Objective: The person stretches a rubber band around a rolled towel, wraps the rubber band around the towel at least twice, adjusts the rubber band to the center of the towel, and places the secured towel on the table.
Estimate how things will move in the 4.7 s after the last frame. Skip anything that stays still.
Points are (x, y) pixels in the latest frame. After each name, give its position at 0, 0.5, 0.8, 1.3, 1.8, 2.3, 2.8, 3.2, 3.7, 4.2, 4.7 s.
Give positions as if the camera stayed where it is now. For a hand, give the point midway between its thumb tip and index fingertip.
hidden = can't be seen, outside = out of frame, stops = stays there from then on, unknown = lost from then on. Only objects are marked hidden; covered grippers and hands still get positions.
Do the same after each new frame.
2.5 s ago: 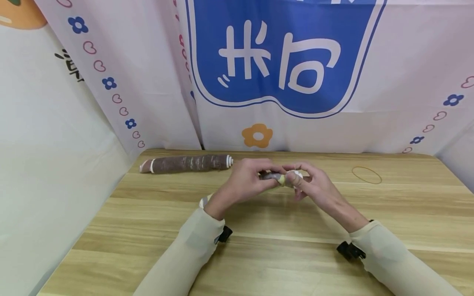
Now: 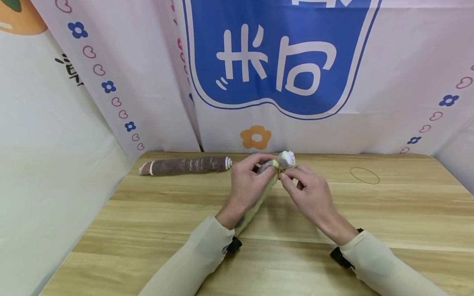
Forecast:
yellow and gray rolled towel: (261, 197) (260, 198) (258, 198) (259, 200) (267, 201) (283, 210) (278, 211) (275, 206) (271, 205) (272, 205) (272, 210)
yellow rubber band: (280, 169) (278, 165) (278, 165) (277, 161) (288, 163) (286, 166) (282, 168) stops
left hand: (269, 161) (267, 160) (266, 158) (267, 158) (278, 163) (279, 166) (272, 165) (270, 162) stops
right hand: (274, 177) (274, 174) (273, 175) (277, 170) (284, 167) (283, 169) (281, 177) (282, 176) (279, 174) stops

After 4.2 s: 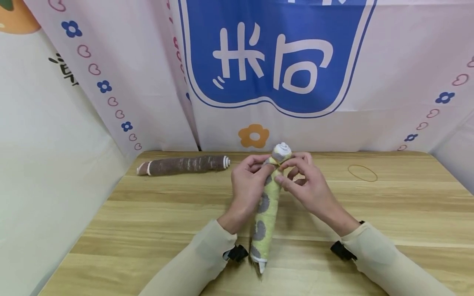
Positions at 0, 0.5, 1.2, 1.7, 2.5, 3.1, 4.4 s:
yellow and gray rolled towel: (270, 204) (270, 209) (267, 219) (268, 216) (276, 214) (287, 215) (289, 208)
yellow rubber band: (277, 164) (279, 166) (271, 174) (269, 182) (269, 183) (278, 178) (277, 180)
right hand: (272, 174) (274, 174) (265, 184) (263, 188) (263, 188) (270, 183) (269, 185)

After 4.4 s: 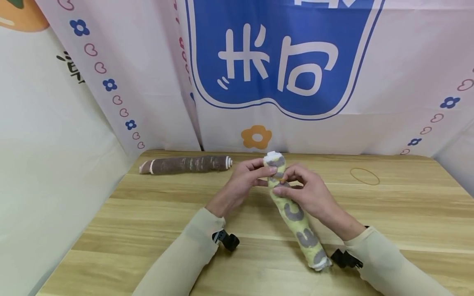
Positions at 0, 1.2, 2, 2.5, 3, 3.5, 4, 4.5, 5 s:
yellow and gray rolled towel: (292, 210) (297, 201) (292, 208) (285, 208) (289, 203) (286, 208) (285, 206) (286, 200) (286, 205)

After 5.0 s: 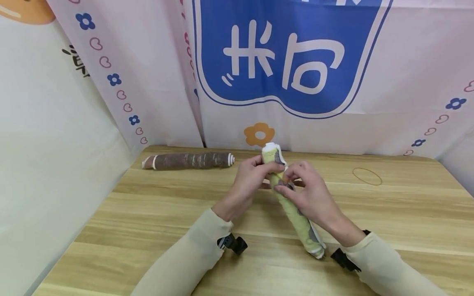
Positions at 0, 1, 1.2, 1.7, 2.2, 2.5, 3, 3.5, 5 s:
yellow and gray rolled towel: (289, 203) (292, 199) (295, 203) (287, 204) (285, 198) (285, 200) (285, 200) (283, 194) (281, 189)
right hand: (274, 186) (276, 181) (275, 184) (273, 188) (277, 180) (274, 182) (272, 187) (278, 179) (279, 176)

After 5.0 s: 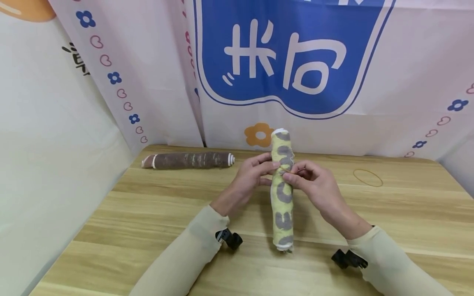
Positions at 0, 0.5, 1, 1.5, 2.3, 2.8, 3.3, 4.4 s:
yellow rubber band: (283, 170) (283, 176) (276, 178) (282, 175) (276, 182) (281, 173) stops
right hand: (280, 177) (277, 181) (273, 186) (280, 180) (272, 188) (276, 180) (274, 186) (278, 184)

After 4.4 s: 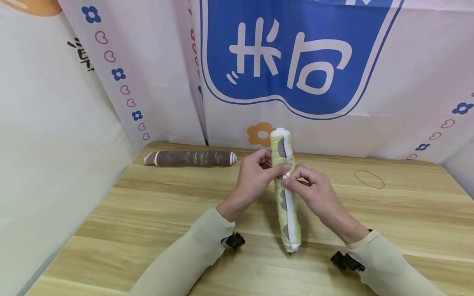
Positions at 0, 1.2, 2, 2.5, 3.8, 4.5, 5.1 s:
yellow and gray rolled towel: (285, 191) (281, 190) (275, 193) (288, 186) (281, 186) (283, 185) (282, 182)
yellow rubber band: (286, 176) (284, 173) (274, 183) (286, 176) (282, 172) stops
right hand: (280, 183) (278, 180) (269, 194) (280, 181) (279, 181) (278, 185) (280, 178)

